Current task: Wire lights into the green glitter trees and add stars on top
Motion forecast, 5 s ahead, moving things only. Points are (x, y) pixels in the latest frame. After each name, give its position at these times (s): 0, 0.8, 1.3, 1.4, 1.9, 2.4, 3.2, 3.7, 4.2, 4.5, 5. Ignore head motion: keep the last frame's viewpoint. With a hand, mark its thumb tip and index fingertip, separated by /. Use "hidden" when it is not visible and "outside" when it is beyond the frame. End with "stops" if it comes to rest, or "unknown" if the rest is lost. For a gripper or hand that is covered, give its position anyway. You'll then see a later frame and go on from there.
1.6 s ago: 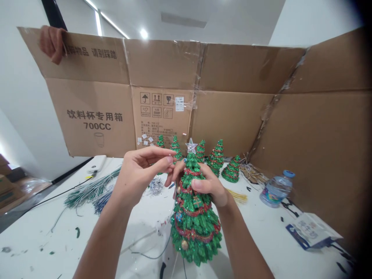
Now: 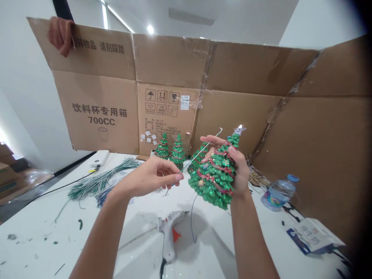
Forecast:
green glitter tree with star: (219, 174) (196, 181) (185, 197) (185, 197) (186, 195) (185, 194) (183, 196) stops
green and white light wire: (194, 157) (159, 142) (139, 184) (136, 186) (140, 198) (147, 204) (153, 206) (152, 203) (153, 200) (154, 202) (144, 194)
left hand: (186, 178)/(180, 184) (168, 143)/(165, 143) (187, 162)/(178, 158) (188, 163)/(179, 158) (179, 165)/(178, 167) (179, 173)/(179, 176) (181, 172)/(181, 174) (180, 169)/(182, 170) (183, 169)/(184, 171) (182, 179)/(182, 173) (180, 176)/(181, 173)
right hand: (227, 146)/(209, 139) (200, 156)/(193, 148) (180, 177)/(176, 167) (181, 176)/(176, 167) (179, 176)/(176, 165) (175, 173)/(176, 166) (173, 175)/(175, 170) (172, 175)/(175, 169) (171, 176)/(177, 171) (172, 175)/(176, 170) (170, 177)/(178, 173)

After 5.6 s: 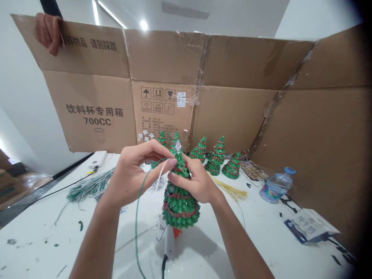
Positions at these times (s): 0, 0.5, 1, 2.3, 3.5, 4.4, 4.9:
green and white light wire: (144, 184) (166, 195) (141, 187) (157, 198) (160, 183) (148, 181) (159, 180)
left hand: (176, 164)/(173, 161) (180, 172)/(179, 169) (181, 165)/(181, 166) (181, 170)/(178, 168) (179, 171)/(178, 169) (182, 167)/(181, 166) (182, 168)/(179, 166)

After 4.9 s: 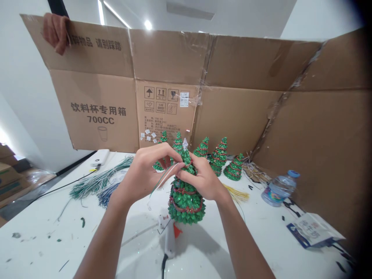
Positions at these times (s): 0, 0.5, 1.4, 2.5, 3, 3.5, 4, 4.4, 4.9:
green and white light wire: (162, 179) (163, 167) (175, 161) (174, 239) hidden hidden hidden hidden hidden
left hand: (184, 168)/(182, 166) (184, 164)/(182, 164) (186, 162)/(185, 163) (182, 160)/(181, 160) (182, 162)/(185, 163) (181, 162)/(183, 163) (182, 163)/(183, 164) (179, 162)/(180, 165) (177, 160)/(179, 166)

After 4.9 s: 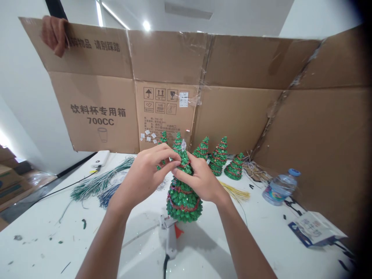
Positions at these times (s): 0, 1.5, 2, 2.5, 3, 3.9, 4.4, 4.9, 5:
green glitter tree with star: (184, 191) (111, 207) (87, 198) (99, 198) (115, 214) (119, 217) stops
white hot glue gun: (170, 232) (170, 232) (176, 224) (194, 217) (181, 226) (175, 225) stops
left hand: (178, 161)/(179, 166) (116, 217)/(106, 190) (97, 205)/(81, 186) (108, 206)/(94, 188) (121, 226)/(115, 201) (121, 230)/(117, 203) stops
right hand: (172, 167)/(175, 165) (170, 208)/(177, 213) (176, 232)/(179, 232) (188, 221)/(188, 225) (171, 233)/(169, 233) (165, 233)/(166, 231) (164, 227)/(163, 233) stops

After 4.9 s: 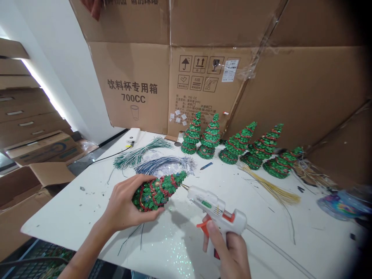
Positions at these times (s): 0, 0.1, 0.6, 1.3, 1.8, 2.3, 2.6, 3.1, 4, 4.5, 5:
right hand: (209, 218)/(201, 218) (210, 217)/(200, 218) (211, 217)/(201, 224) (206, 222)/(199, 225) (206, 224)/(200, 233) (207, 224)/(200, 229) (207, 224)/(199, 227) (207, 224)/(199, 230) (209, 218)/(197, 222) (211, 217)/(197, 221) (207, 218)/(195, 219)

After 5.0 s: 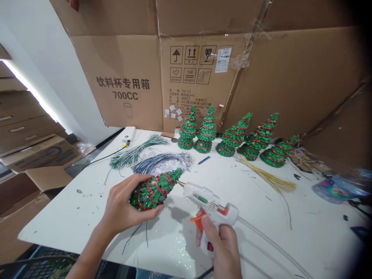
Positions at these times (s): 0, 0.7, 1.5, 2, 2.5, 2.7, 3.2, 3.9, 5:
green glitter tree with star: (153, 191) (131, 141) (172, 102) (184, 115) (179, 116) (186, 119) (200, 129) (216, 137) (210, 130)
white hot glue gun: (211, 207) (216, 206) (196, 202) (196, 207) stops
green and white light wire: (287, 203) (287, 203) (287, 203) (287, 203) (274, 191) (269, 187) (274, 165) (311, 220) (287, 220)
left hand: (159, 201)/(152, 179) (128, 144)/(130, 141) (182, 124)/(169, 102) (193, 136)/(173, 110) (189, 133)/(171, 107) (194, 138)/(176, 112) (208, 147)/(193, 120) (222, 158)/(209, 123) (216, 151)/(200, 119)
right hand: (204, 212)/(194, 213) (214, 207)/(215, 209) (200, 210)/(198, 200) (235, 167)/(235, 165) unknown

